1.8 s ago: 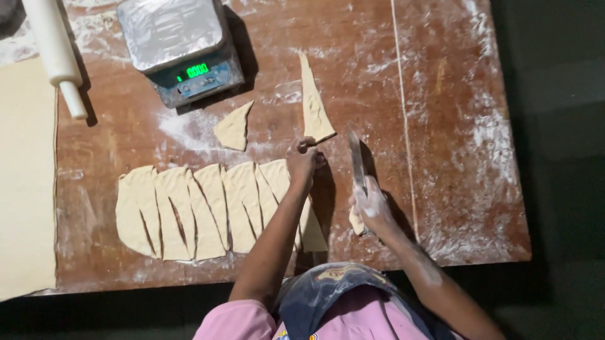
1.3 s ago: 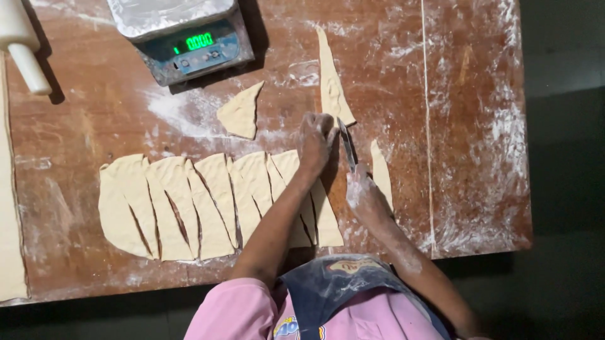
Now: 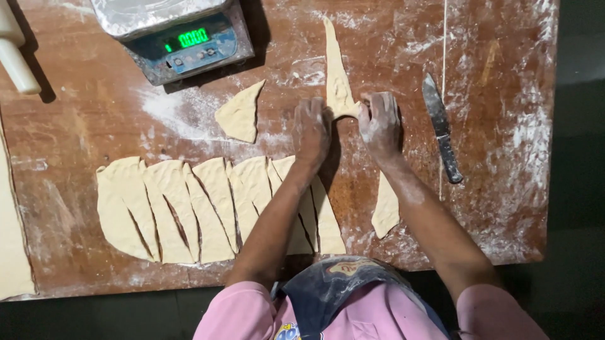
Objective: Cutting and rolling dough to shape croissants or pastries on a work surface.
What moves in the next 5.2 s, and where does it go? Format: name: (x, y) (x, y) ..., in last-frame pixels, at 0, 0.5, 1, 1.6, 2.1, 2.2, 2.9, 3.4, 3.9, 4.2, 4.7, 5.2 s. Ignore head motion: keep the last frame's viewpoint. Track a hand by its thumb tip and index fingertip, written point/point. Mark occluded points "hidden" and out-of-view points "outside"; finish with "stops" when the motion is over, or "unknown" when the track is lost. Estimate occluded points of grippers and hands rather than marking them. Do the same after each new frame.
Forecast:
dough triangle for croissant: (338, 87) (337, 83) (336, 77) (336, 89) (336, 71) (335, 70) (334, 46) (329, 19) (327, 29) (423, 24) hidden hidden
left hand: (326, 112)/(319, 105) (320, 102)/(320, 97) (322, 117)/(324, 84) (349, 109)/(313, 70) (346, 113)/(314, 71) (345, 101)/(313, 60) (346, 93)/(310, 46) (341, 42)/outside (316, 40)/(311, 33) (407, 43)/(400, 30) (467, 32)/(466, 33) unknown
right hand: (364, 106)/(365, 102) (359, 93)/(357, 82) (353, 108)/(352, 76) (349, 108)/(356, 66) (339, 109)/(356, 70) (346, 100)/(359, 61) (338, 80)/(364, 41) (355, 35)/outside (329, 49)/(328, 16) (416, 43)/(420, 16) unknown

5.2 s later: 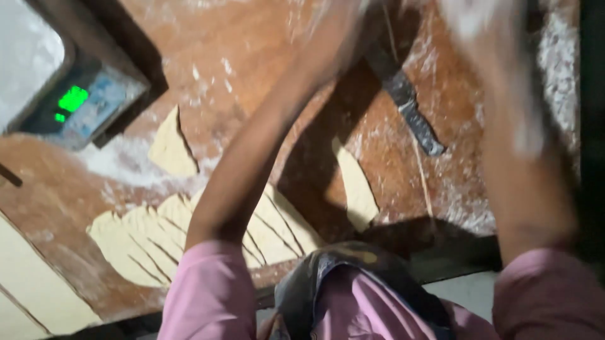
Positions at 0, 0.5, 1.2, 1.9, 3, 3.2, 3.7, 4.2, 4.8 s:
black-handled knife: (402, 96) (402, 96) (402, 96) (402, 96) (402, 96) (402, 96) (380, 93) (360, 90) (313, 104)
dough triangle for croissant: (279, 222) (279, 222) (279, 222) (252, 172) (143, 174) (4, 132) hidden hidden hidden
thin dough strip: (298, 225) (298, 225) (251, 201) (288, 217) (325, 224) stops
narrow dough wedge: (356, 189) (347, 181) (319, 196) stops
short wide dough scrap: (172, 147) (172, 147) (172, 147) (172, 147) (172, 147) (172, 147) (172, 147) (172, 147) (158, 134)

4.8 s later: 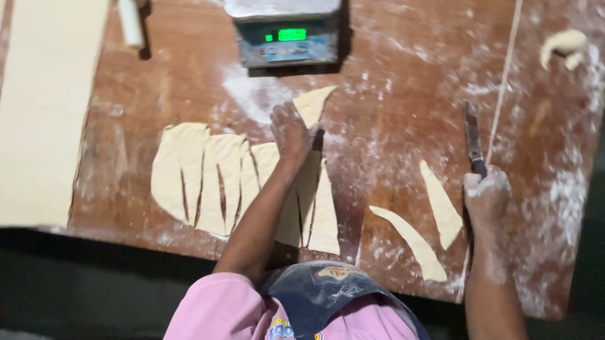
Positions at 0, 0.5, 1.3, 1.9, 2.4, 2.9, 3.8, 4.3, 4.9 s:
black-handled knife: (474, 144) (308, 121) (363, 129) hidden hidden hidden (378, 157) (438, 210) (402, 219)
dough triangle for croissant: hidden hidden outside outside outside outside outside (379, 67) (393, 142)
short wide dough scrap: (313, 104) (300, 99) (303, 114) stops
small dough bit: hidden hidden (285, 122) outside hidden hidden hidden hidden hidden
left hand: (320, 123)/(291, 102) (296, 123)/(273, 112) (293, 129)/(289, 116) outside outside outside outside (387, 38)/(384, 19) (379, 178)/(381, 164)
right hand: (465, 173)/(471, 169) (327, 140)/(331, 135) (364, 152)/(373, 145) outside outside outside (386, 183)/(390, 165) (431, 248)/(436, 233) (400, 247)/(404, 240)

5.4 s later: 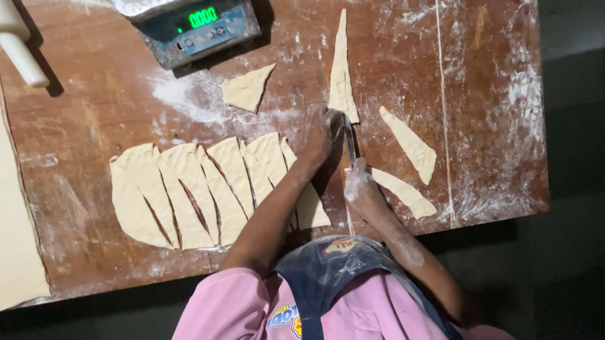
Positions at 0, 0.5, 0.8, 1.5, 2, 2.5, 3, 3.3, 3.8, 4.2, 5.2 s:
black-handled knife: (351, 146) (415, 123) (410, 125) stops
dough triangle for croissant: (341, 80) (340, 85) (337, 77) (337, 70) (329, 64) (337, 79) (339, 70) (338, 60) (334, 38) (332, 23) outside
left hand: (336, 126)/(338, 114) (337, 127)/(331, 98) (332, 116)/(327, 107) (319, 93)/(318, 90) (319, 110)/(322, 80) (342, 114)/(323, 85) (346, 120)/(320, 81) (344, 90)/(315, 49) (342, 67)/(313, 21) (339, 53)/(309, 4) (330, 8)/outside
right hand: (352, 183)/(359, 182) (384, 158)/(402, 138) (346, 119)/(348, 108) (356, 90)/(354, 78) (343, 107)/(339, 80) (341, 115)/(354, 83) (332, 113)/(357, 77) (344, 85)/(360, 48) (348, 66)/(358, 26) (342, 48)/(358, 13) (339, 15)/outside

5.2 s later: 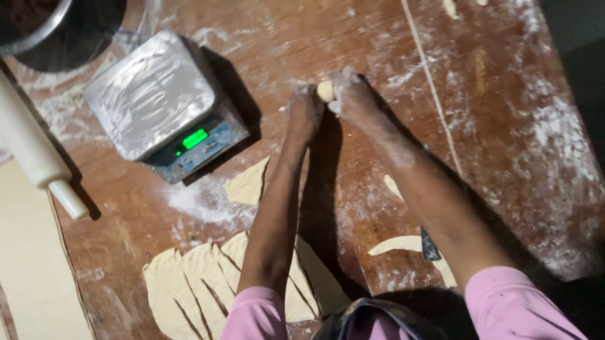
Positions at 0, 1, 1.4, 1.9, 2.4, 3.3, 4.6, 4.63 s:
black-handled knife: (429, 241) (429, 241) (429, 241) (451, 220) (418, 330) (418, 330) hidden hidden
dough triangle for croissant: (326, 91) (450, 58) hidden hidden hidden (429, 37) stops
dough triangle for croissant: (321, 281) (321, 281) (321, 281) (300, 274) (285, 270) (265, 293) hidden hidden
short wide dough scrap: (248, 184) (248, 184) (248, 184) (248, 184) (248, 184) (248, 184) (224, 180) (232, 176)
left hand: (320, 101)/(318, 90) (436, 77)/(443, 71) (382, 186)/(386, 172) (330, 286)/(332, 268) (294, 320)/(292, 310) (264, 301)/(278, 285) (201, 190)/(189, 181) (209, 191)/(197, 179)
right hand: (330, 106)/(326, 79) (461, 72)/(461, 65) (450, 184)/(456, 177) (456, 244)/(473, 232) (329, 311)/(327, 303) outside/(258, 329) (377, 168)/(377, 163) (398, 175)/(399, 171)

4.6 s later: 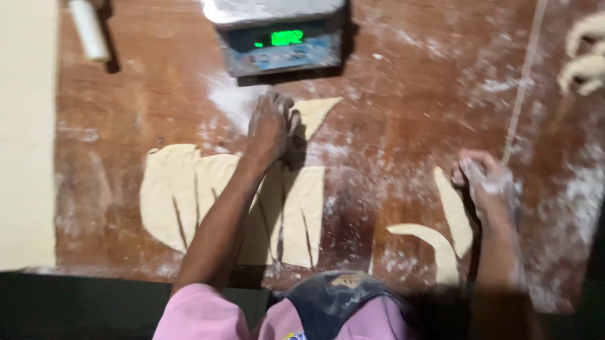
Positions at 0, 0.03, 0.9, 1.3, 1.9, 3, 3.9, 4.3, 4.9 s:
black-handled knife: hidden hidden (360, 156) (314, 125) (331, 144) (331, 144) (326, 171) (338, 185) (384, 193)
dough triangle for croissant: hidden hidden hidden hidden outside outside (252, 10) (276, 48) (360, 104)
short wide dough scrap: (312, 113) (317, 113) (327, 119) (322, 123) (319, 100) stops
small dough bit: hidden hidden hidden (313, 146) (268, 19) hidden hidden hidden hidden
left hand: (288, 113)/(282, 100) (291, 117)/(287, 101) (315, 139)/(305, 122) (317, 147)/(303, 134) (273, 24)/(263, 14) outside outside (275, 34)/(265, 9) (349, 125)/(349, 117)
right hand: (461, 159)/(460, 155) (472, 171)/(471, 168) (377, 200)/(376, 196) (335, 176)/(332, 157) (277, 24)/(272, 11) outside (333, 211)/(334, 192) (361, 235)/(364, 225) (389, 234)/(390, 228)

